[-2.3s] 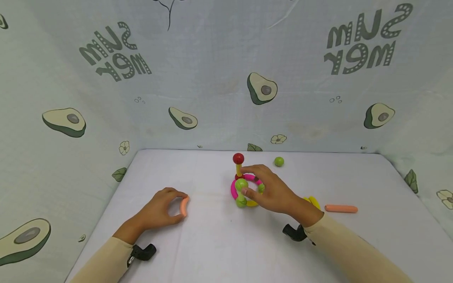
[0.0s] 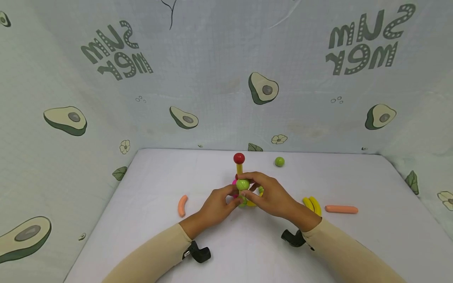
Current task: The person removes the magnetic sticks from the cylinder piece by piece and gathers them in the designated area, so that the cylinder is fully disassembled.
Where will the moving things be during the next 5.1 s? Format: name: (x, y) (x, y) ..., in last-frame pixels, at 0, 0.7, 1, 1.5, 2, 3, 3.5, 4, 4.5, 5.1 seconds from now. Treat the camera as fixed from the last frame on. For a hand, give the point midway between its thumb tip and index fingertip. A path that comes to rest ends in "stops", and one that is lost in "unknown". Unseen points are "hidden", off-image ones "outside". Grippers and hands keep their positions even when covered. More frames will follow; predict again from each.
green magnetic ball: (243, 185) (243, 183) (243, 183) (244, 182) (253, 174) (279, 155) (286, 153) (291, 154) (292, 160) (292, 161)
right hand: (249, 187) (250, 186) (251, 186) (251, 184) (260, 177) (289, 155) (297, 153) (301, 155) (303, 160) (303, 162)

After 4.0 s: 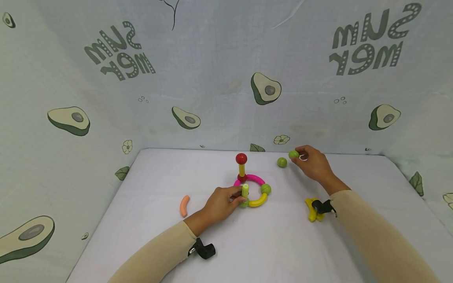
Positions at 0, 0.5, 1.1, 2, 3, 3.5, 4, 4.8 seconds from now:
green magnetic ball: (294, 155) (294, 161) stops
right hand: (304, 155) (305, 160) (306, 162) (306, 161) (276, 172) (259, 186) (252, 193) (253, 191)

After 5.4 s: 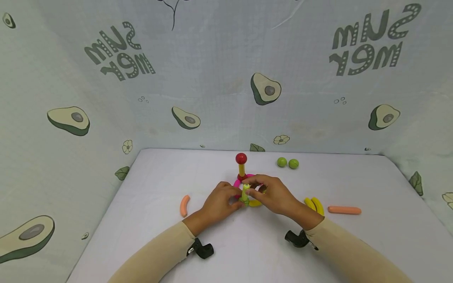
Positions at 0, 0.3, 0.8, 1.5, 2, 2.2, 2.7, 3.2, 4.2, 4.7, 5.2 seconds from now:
lime straight magnetic stick: (246, 192) (245, 192) (246, 191) (248, 184) (252, 190) (252, 186) (258, 185) (268, 185) (296, 186) (308, 189) (321, 192)
right hand: (253, 190) (253, 190) (254, 190) (259, 179) (267, 186) (270, 188) (280, 190) (289, 188) (317, 188) (328, 190) (341, 194)

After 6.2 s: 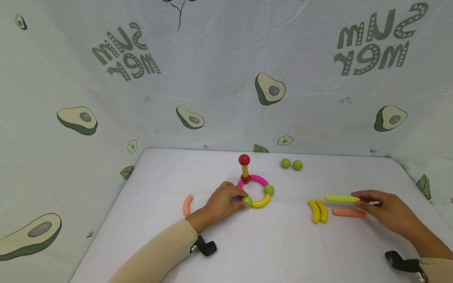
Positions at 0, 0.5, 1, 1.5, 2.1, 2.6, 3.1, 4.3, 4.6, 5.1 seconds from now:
left hand: (256, 203) (256, 203) (256, 203) (256, 203) (256, 203) (254, 197) (250, 176) (256, 173) stops
right hand: (365, 201) (370, 204) (370, 205) (371, 205) (360, 198) (330, 183) (300, 175) (263, 163) (259, 162) (256, 160)

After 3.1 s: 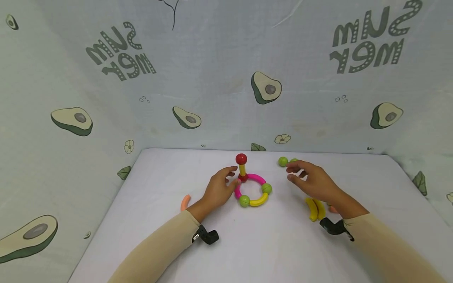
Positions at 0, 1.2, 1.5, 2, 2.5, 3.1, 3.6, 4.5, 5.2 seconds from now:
red magnetic ball: (241, 159) (241, 159) (245, 159) (244, 158) (244, 157) (247, 152) (259, 155) (285, 161) (301, 160)
right hand: (297, 174) (260, 162) (256, 161) (253, 159) (252, 158) (257, 154) (268, 156) (295, 162) (311, 162)

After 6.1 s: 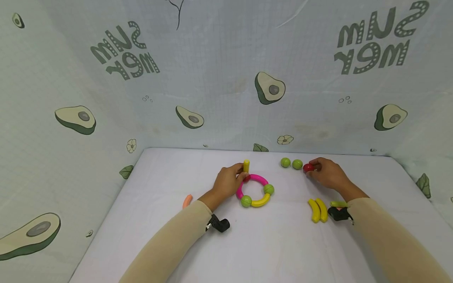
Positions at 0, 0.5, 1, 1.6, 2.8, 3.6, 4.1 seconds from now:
yellow straight magnetic stick: (246, 167) (246, 167) (246, 167) (246, 167) (247, 168) (258, 163) (271, 171)
right hand: (320, 170) (318, 167) (294, 165) (263, 165) (255, 167) (273, 162) (288, 173)

